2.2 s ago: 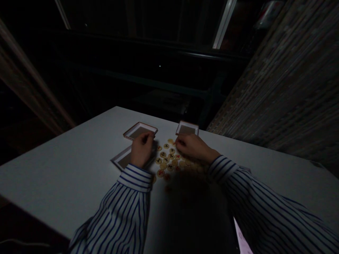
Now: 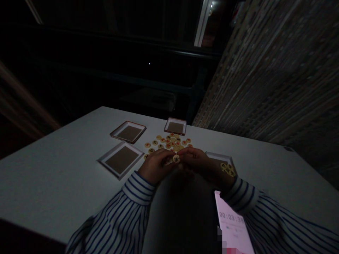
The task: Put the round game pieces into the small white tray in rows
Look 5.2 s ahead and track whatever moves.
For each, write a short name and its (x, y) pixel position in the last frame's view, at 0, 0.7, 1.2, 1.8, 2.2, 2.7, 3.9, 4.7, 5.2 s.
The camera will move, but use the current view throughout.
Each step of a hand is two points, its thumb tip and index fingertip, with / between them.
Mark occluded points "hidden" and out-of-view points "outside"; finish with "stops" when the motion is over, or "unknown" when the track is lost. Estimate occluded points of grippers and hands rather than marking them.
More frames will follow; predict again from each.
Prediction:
round wooden game piece: (176, 159) (177, 164) (171, 174) (171, 177) stops
round wooden game piece: hidden hidden hidden hidden hidden (187, 162) (191, 155) (189, 163) (188, 164)
left hand: (176, 162)/(177, 156) (177, 166)/(177, 162) (162, 150)/(162, 148) (162, 151)/(162, 148) (167, 155)/(168, 152) (168, 156)/(170, 154) (169, 156)/(171, 153) (170, 166)/(174, 163) (171, 168)/(175, 166)
right hand: (179, 157)/(178, 155) (180, 169)/(177, 166) (173, 176)/(175, 176) unknown

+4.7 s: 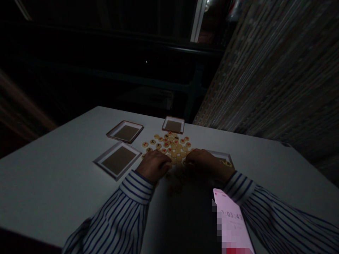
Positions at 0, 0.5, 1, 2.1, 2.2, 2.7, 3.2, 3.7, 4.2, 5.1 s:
round wooden game piece: hidden hidden hidden hidden hidden hidden hidden hidden (160, 154) (160, 145)
left hand: (168, 166)/(172, 161) (170, 167)/(173, 165) (165, 148)/(166, 145) (153, 143)/(152, 141) (145, 140)/(144, 137) (138, 139)/(139, 136) (141, 140)/(142, 137) (142, 141)/(144, 138) (144, 141)/(145, 139) (160, 146)/(159, 143)
right hand: (190, 165)/(187, 164) (190, 163)/(187, 161) (189, 161)/(184, 160) (171, 163)/(170, 161) (172, 165)/(170, 163) (170, 169)/(170, 168) (160, 156)/(162, 155) (161, 154)/(163, 155) (162, 155)/(163, 155) (162, 143)/(160, 146)

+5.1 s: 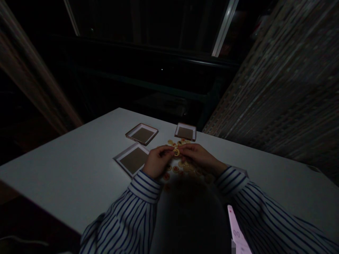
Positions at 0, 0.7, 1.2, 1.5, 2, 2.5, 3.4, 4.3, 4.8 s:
round wooden game piece: (176, 152) (173, 149) (181, 153) (182, 154) (181, 152) (206, 148) (234, 167) stops
left hand: (176, 152)/(175, 150) (173, 149)/(172, 145) (180, 153)/(178, 149) (182, 154)/(180, 150) (181, 152)/(175, 149) (207, 149)/(199, 145) (236, 169)/(225, 166) (238, 173)/(228, 169) (238, 172)/(227, 167)
right hand: (178, 150)/(175, 152) (189, 147)/(186, 147) (212, 150)/(206, 149) (219, 154)/(212, 152) (232, 162)/(223, 160) (247, 162)/(236, 156) (243, 165)/(234, 161) (242, 170)/(232, 168) (242, 168)/(231, 163)

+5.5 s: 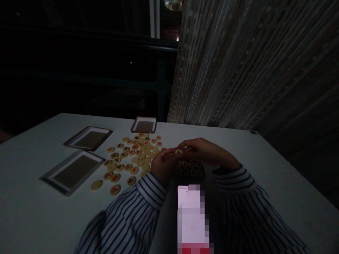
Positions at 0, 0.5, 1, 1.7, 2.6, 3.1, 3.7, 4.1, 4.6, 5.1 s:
round wooden game piece: (179, 152) (179, 153) (179, 153) (185, 153) (184, 156) (184, 157) (184, 158) (184, 157) (186, 158) hidden
left hand: (182, 154)/(178, 150) (180, 153)/(177, 151) (179, 152)/(177, 151) (174, 151)/(173, 151) (173, 152)/(174, 153) (173, 152)/(174, 153) (174, 153)/(175, 153) (174, 152)/(175, 153) (174, 151)/(173, 150) (150, 122)/(151, 121)
right hand: (183, 155)/(177, 151) (183, 156)/(176, 152) (181, 156)/(176, 151) (187, 155)/(184, 152) (187, 157)/(185, 157) (188, 156)/(186, 157) (189, 157)/(184, 158) (188, 154)/(185, 154) (191, 140)/(188, 140) (190, 135)/(185, 134)

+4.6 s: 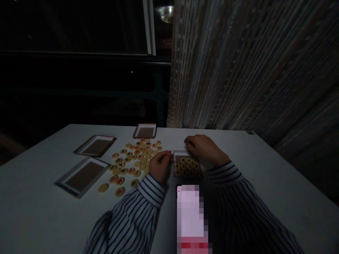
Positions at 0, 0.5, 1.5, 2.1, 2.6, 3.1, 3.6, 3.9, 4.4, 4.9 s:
round wooden game piece: hidden hidden hidden hidden (147, 141) (150, 137) (156, 136) (161, 136) (170, 140) (174, 142)
left hand: (172, 154)/(171, 153) (149, 129)/(150, 128) (136, 141)/(140, 139) (134, 141)/(139, 138) (135, 140)/(139, 138) (141, 136)/(145, 135) (155, 134)/(159, 135) (160, 134)/(164, 134) (168, 137)/(173, 137) (172, 141)/(176, 140)
right hand: (187, 143)/(185, 144) (185, 139)/(182, 138) (152, 143)/(148, 143) (149, 144)/(148, 145) (150, 143)/(150, 143) (151, 140)/(151, 137) (156, 139)/(155, 134) (161, 139)/(159, 133) (171, 143)/(169, 138) (174, 145)/(173, 141)

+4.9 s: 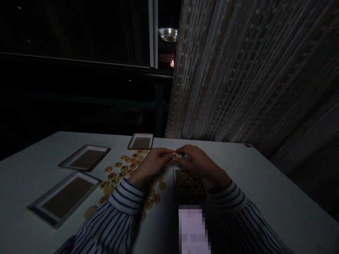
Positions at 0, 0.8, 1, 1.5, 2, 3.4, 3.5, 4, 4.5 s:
round wooden game piece: (175, 156) (177, 161) (178, 161) (180, 165) (179, 170) (177, 174) stops
left hand: (174, 155)/(177, 154) (174, 158)/(177, 159) (172, 158)/(176, 158) (171, 160)/(173, 160) (171, 163)/(173, 166) stops
right hand: (176, 160)/(174, 155) (179, 164)/(175, 160) (179, 164)/(177, 160) (181, 167)/(180, 165) (180, 172)/(179, 170) (180, 174)/(179, 175) (181, 174)/(180, 175) (181, 174)/(179, 174) (186, 172)/(185, 174)

